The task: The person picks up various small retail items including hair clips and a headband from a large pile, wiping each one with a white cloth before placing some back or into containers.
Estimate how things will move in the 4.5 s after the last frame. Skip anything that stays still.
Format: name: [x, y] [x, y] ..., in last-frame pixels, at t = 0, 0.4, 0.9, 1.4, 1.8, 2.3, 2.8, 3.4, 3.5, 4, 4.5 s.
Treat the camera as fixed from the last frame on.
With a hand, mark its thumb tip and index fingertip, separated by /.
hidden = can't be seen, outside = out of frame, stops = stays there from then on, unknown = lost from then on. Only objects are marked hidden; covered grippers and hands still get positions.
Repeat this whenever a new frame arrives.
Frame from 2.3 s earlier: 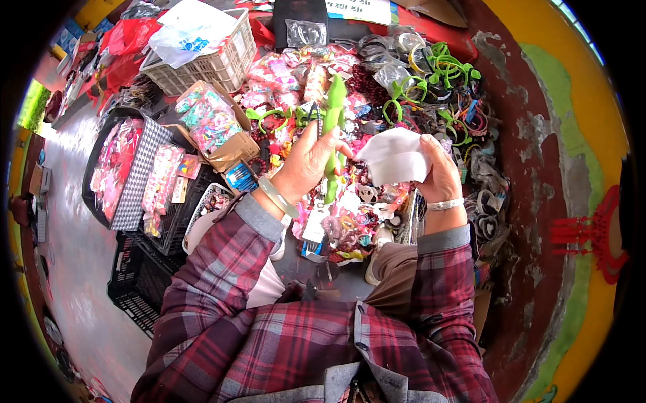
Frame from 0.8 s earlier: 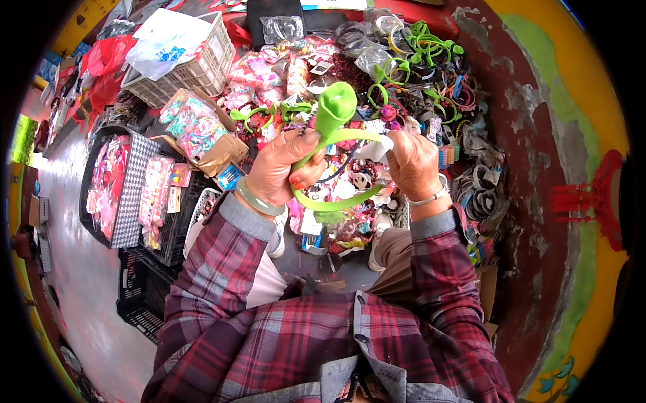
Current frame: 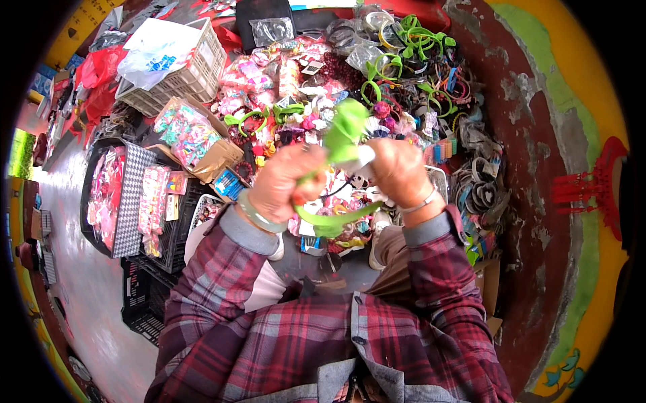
green ogre-ear headband: [306, 186] [287, 124] [350, 116] [347, 115] [318, 132] [304, 136] [312, 138] [309, 140] [318, 138] [302, 137] [323, 112]
white cloth: [358, 158] [423, 131] [346, 142] [355, 145] [327, 159] [332, 173] [324, 165] [328, 173] [325, 170] [327, 177] [332, 151]
thin dark blue beaded headband: [338, 187] [252, 118] [318, 122] [315, 107] [313, 110] [311, 114] hidden hidden hidden hidden [309, 116]
left hand: [306, 142]/[310, 171] [279, 117]/[295, 127] [345, 139]/[352, 128] [326, 117]/[340, 120] [306, 114]/[320, 120] [278, 101]/[291, 113] [304, 112]/[317, 122] [297, 108]/[308, 123] [309, 117]/[323, 126] [277, 97]/[286, 110] [326, 120]/[341, 125]
right hand: [374, 155]/[377, 146] [450, 115]/[424, 103] [362, 126]/[342, 121] [357, 137]/[342, 138] [330, 150]/[322, 150] [335, 168]/[335, 166] [330, 158]/[324, 155] [329, 173]/[328, 173] [330, 160]/[326, 164] [331, 173]/[331, 168] [340, 149]/[338, 140]

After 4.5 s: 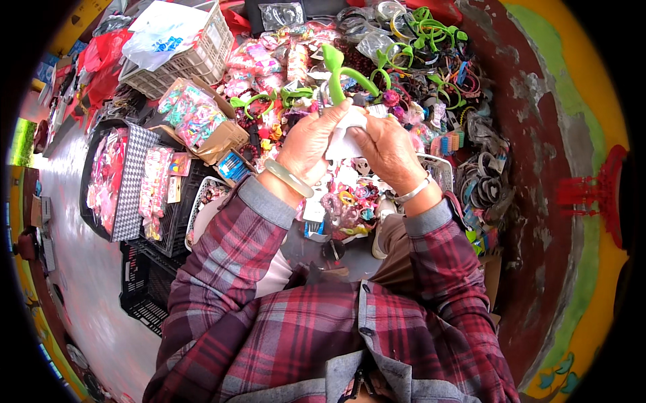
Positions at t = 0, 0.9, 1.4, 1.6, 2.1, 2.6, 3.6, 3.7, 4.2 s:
green ogre-ear headband: [337, 93] [319, 109] [279, 102] [262, 94] [306, 111] [290, 105] [302, 86] [289, 80] [356, 90]
white cloth: [345, 133] [345, 155] [356, 156] [388, 129] [346, 146] [351, 141] [366, 118] [373, 110] [388, 100]
thin dark blue beaded headband: [322, 96] [298, 122] [311, 115] [316, 112] [327, 106] [319, 108] [299, 114] [276, 100] [325, 95]
left hand: [341, 101]/[355, 107] [297, 79]/[313, 84] [247, 74]/[262, 75] [233, 72]/[247, 74] [294, 79]/[302, 94] [274, 72]/[286, 78] [279, 67]/[303, 76] [272, 66]/[295, 70] [355, 109]/[363, 114]
right hand: [353, 131]/[352, 122] [348, 155]/[342, 148] [363, 160]/[368, 157] [397, 127]/[388, 123] [351, 154]/[348, 143] [347, 149]/[345, 147] [385, 98]/[356, 106] [391, 101]/[370, 111] [404, 102]/[382, 96]

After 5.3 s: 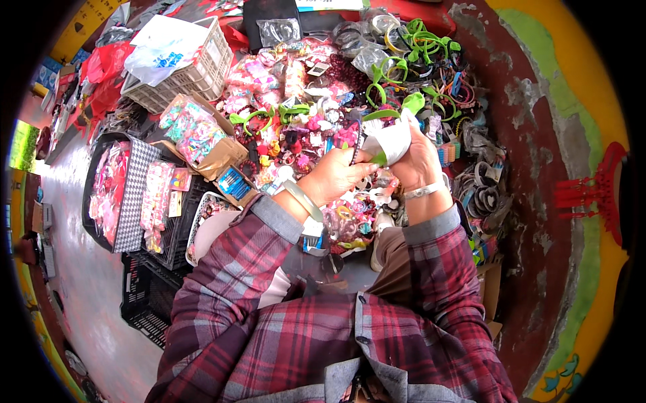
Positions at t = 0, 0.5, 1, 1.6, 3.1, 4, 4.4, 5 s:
green ogre-ear headband: [382, 156] [384, 115] [416, 177] [369, 128] [375, 84] [380, 101] [357, 89] [305, 108]
white cloth: [390, 141] [368, 148] [424, 138] [414, 142] [347, 112] [375, 134] [368, 134] [332, 150]
thin dark blue beaded headband: [358, 139] [332, 111] [368, 130] [318, 119] [298, 105] [332, 108] [332, 159] [311, 165]
left hand: [373, 167]/[376, 166] [361, 148]/[368, 146] [377, 181]/[384, 175] [353, 149]/[357, 144] [338, 155]/[340, 143] [360, 157]/[352, 151] [335, 124]/[346, 129] [311, 111]/[321, 114]
right hand: [409, 116]/[397, 110] [374, 131]/[363, 127] [444, 115]/[430, 109] [425, 126]/[433, 122] [387, 120]/[373, 120] [389, 126]/[370, 122] [373, 122]/[360, 119] [329, 150]/[319, 151]

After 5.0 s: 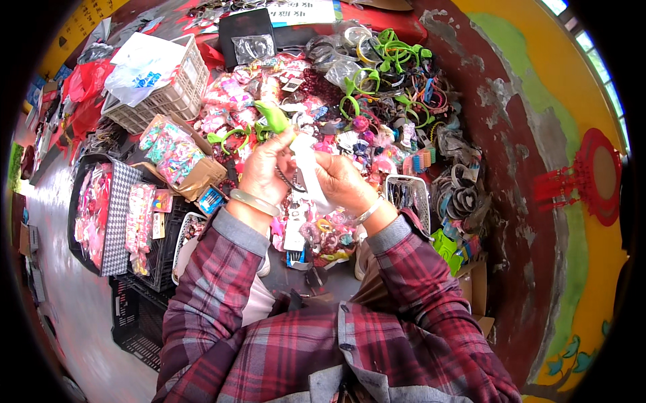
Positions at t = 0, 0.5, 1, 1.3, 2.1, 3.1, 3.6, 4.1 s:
green ogre-ear headband: [281, 126] [281, 144] [294, 128] [280, 133] [271, 154] [292, 190] [302, 197] [241, 172]
white cloth: [308, 166] [305, 187] [309, 174] [305, 177] [375, 131] [334, 164] [326, 186] [414, 138]
thin dark blue beaded headband: [289, 181] [276, 171] [270, 140] [247, 131] [249, 126] hidden hidden hidden
left hand: [287, 129]/[296, 131] [266, 115]/[282, 121] [302, 134]/[315, 138] [274, 122]/[286, 123] [265, 127]/[265, 156] [304, 161]/[293, 186] [318, 169]/[306, 195] [207, 130]/[214, 157]
right hand: [305, 166]/[295, 167] [306, 184]/[312, 185] [311, 168]/[317, 169] [305, 170]/[315, 173] [386, 130]/[384, 117] [345, 163]/[338, 141] [338, 174]/[332, 159] [425, 125]/[421, 120]

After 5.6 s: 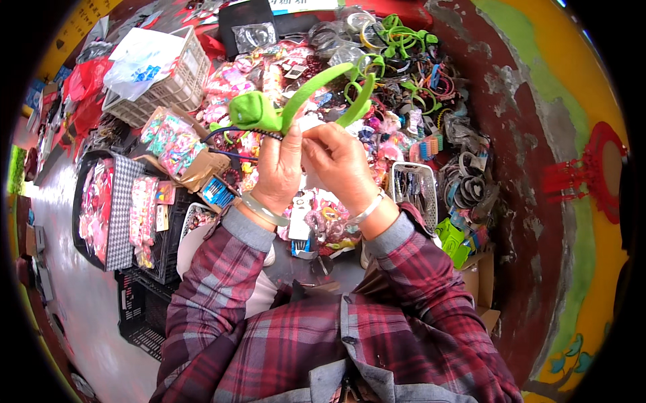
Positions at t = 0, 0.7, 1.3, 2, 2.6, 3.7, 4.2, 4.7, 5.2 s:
green ogre-ear headband: [295, 119] [305, 121] [305, 120] [310, 139] [315, 141] [291, 136] [301, 125] [338, 114] [337, 135]
white cloth: [313, 166] [323, 172] [324, 174] [331, 126] [343, 117] [371, 129] [338, 178] [354, 155] [355, 171]
thin dark blue beaded headband: [234, 131] [245, 134] [242, 131] [230, 130] [230, 128] [274, 154] [287, 152] [172, 153] [161, 320]
left hand: [291, 124]/[306, 104] [303, 132]/[310, 113] [304, 132]/[312, 116] [305, 130]/[313, 116] [308, 129]/[321, 118] [256, 113]/[269, 120] [280, 114]/[302, 115] [183, 158]/[204, 157] [175, 321]/[178, 318]
right hand: [310, 142]/[310, 138] [314, 141]/[316, 140] [312, 147]/[312, 145] [329, 137]/[332, 137] [340, 131]/[339, 129] [380, 109]/[378, 93] [327, 148]/[327, 138] [350, 125]/[347, 122] [344, 145]/[343, 143]

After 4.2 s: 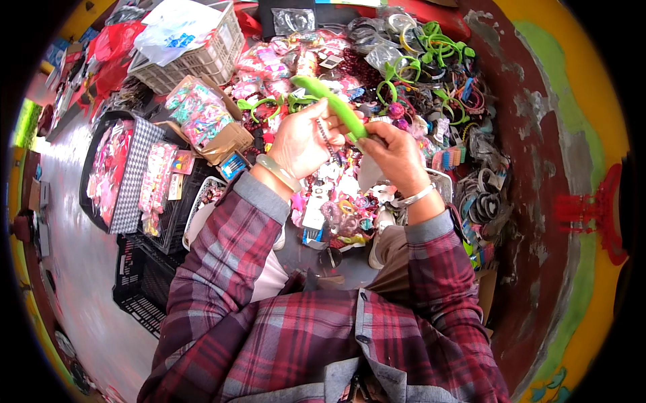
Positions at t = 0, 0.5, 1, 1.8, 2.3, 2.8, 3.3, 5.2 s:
green ogre-ear headband: [343, 113] [377, 109] [371, 130] [375, 153] [331, 151] [308, 133] [327, 163] [337, 180]
white cloth: [370, 171] [386, 152] [382, 168] [383, 184] [341, 195] [369, 173] [403, 119] [391, 131]
thin dark blue beaded headband: [326, 137] [208, 117] [158, 289] hidden hidden hidden hidden hidden
left hand: [325, 98]/[347, 103] [221, 124]/[242, 127] [172, 292]/[176, 290] [200, 292]/[204, 292] [253, 170]/[264, 156] [320, 118]/[320, 106] [344, 134]/[351, 125] [357, 162]/[368, 154]
right hand: [365, 140]/[365, 130] [388, 122]/[385, 119] [377, 141]/[375, 139] [381, 159]/[376, 158] [341, 153]/[337, 147] [370, 141]/[366, 130] [426, 120]/[421, 95] [408, 107]/[390, 105]

